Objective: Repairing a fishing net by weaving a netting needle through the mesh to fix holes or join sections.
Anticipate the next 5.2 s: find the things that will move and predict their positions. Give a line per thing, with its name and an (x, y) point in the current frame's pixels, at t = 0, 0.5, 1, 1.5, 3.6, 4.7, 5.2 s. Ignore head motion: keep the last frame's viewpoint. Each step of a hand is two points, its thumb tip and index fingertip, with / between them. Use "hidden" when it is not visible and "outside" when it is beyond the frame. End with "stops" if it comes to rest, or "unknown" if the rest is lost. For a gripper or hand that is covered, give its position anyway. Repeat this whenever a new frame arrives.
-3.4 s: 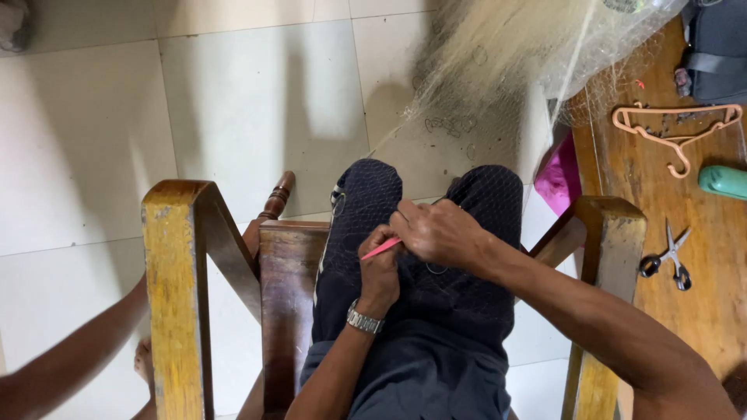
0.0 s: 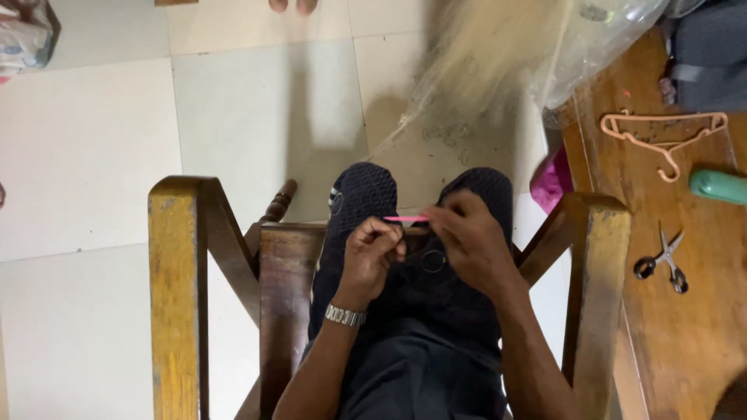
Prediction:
pink netting needle: (409, 218) (415, 243) (386, 227) (423, 244) hidden outside (419, 298)
left hand: (397, 238)/(391, 239) (396, 245)/(391, 245) (401, 243)/(395, 243) (405, 242)/(399, 242) (403, 247)/(401, 251) (390, 275)/(383, 268) (382, 258)/(372, 252)
right hand: (426, 230)/(411, 220) (434, 247)/(427, 239) (396, 234)/(392, 225) (455, 237)/(437, 235) unknown

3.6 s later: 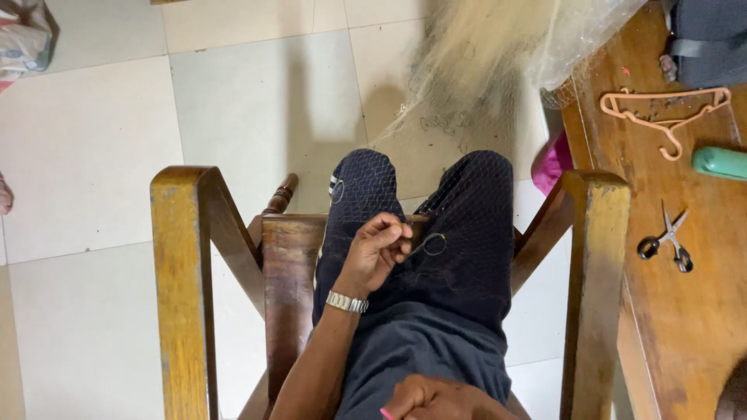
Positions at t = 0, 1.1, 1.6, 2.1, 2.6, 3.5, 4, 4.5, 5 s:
pink netting needle: hidden (388, 398) (417, 276) (461, 228) (454, 235) (639, 354) (428, 228) (407, 221) (382, 272)
translucent fishing net: (474, 70) (474, 65) (482, 63) (487, 64) (496, 56) (478, 52) (481, 54) (473, 55) (474, 53)
left hand: (400, 227)/(398, 231) (388, 255)/(380, 248) (379, 238)/(369, 233) (393, 235)/(382, 228) (402, 234)/(388, 230) (389, 235)/(375, 234) (386, 245)/(374, 236) (385, 249)/(373, 233) (391, 251)/(380, 239)

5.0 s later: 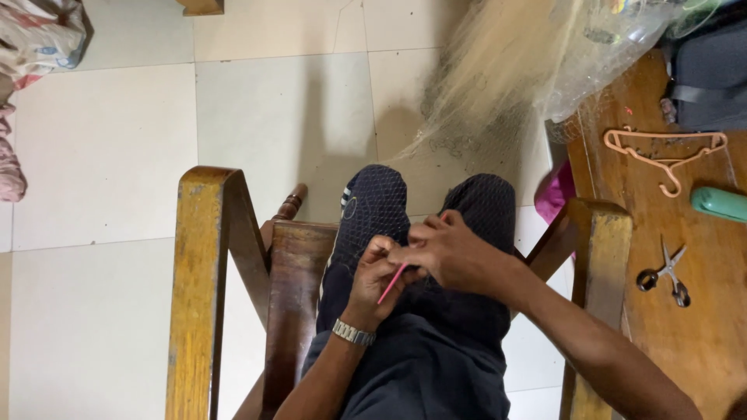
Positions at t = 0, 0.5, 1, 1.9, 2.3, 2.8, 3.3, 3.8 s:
pink netting needle: (393, 281) hidden hidden hidden (427, 245) (431, 250) (376, 243) (397, 233)
translucent fishing net: (491, 84) (495, 93) (491, 95) (479, 94) (471, 90) (474, 90) stops
left hand: (401, 263)/(392, 251) (403, 257)/(393, 255) (406, 266)/(395, 259) (404, 264)/(390, 269) (402, 258)/(388, 254) (402, 256)/(387, 253) (406, 259)/(388, 254) (408, 249)/(391, 248)
right hand: (409, 262)/(389, 254) outside unknown

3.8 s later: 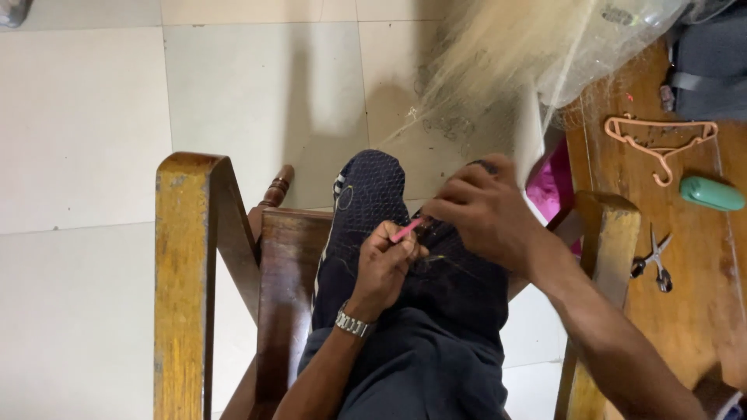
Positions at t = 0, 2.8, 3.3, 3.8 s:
pink netting needle: (407, 230) hidden (500, 394) (459, 409)
translucent fishing net: (494, 75) (500, 82) (506, 82) (517, 77)
left hand: (413, 242)/(395, 241) (406, 267)/(389, 253) (410, 255)/(395, 252) (410, 257)/(398, 256)

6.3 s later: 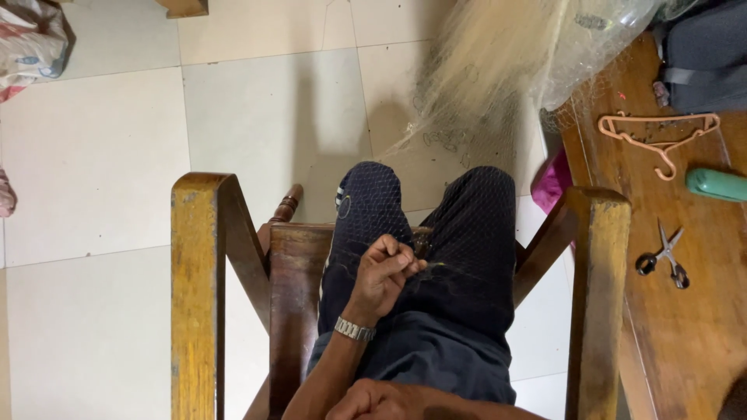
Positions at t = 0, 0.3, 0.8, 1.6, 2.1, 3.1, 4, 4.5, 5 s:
pink netting needle: hidden (314, 415) hidden hidden (339, 403) outside (428, 240) (430, 237) (394, 233)
left hand: (406, 255)/(392, 256) (410, 263)/(392, 256) (415, 250)/(394, 250) (415, 253)/(395, 249) (414, 250)/(393, 249) (408, 266)/(395, 251) (398, 236)/(395, 237) stops

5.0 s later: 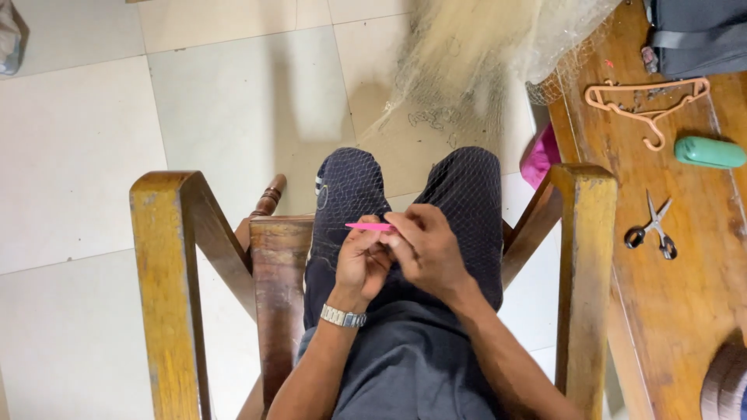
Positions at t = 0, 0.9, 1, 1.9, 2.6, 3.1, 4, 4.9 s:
pink netting needle: (372, 226) (361, 240) (362, 250) (328, 418) (328, 417) (321, 413) hidden hidden
translucent fishing net: (462, 64) (462, 64) (462, 66) (464, 68) (467, 69) (472, 69) (479, 71) (471, 70)
left hand: (380, 228)/(375, 228) (382, 234)/(375, 230) (382, 231)/(375, 228) (383, 233)/(378, 226) (398, 242)/(403, 233) (376, 233)/(376, 231) (384, 209)/(391, 213) (380, 218)/(386, 223)
right hand: (391, 232)/(388, 217) (374, 240)/(371, 229) (376, 244)/(371, 240) (340, 418)/(327, 419) outside (332, 415)/(319, 416) (335, 405)/(318, 415) (333, 419)/outside

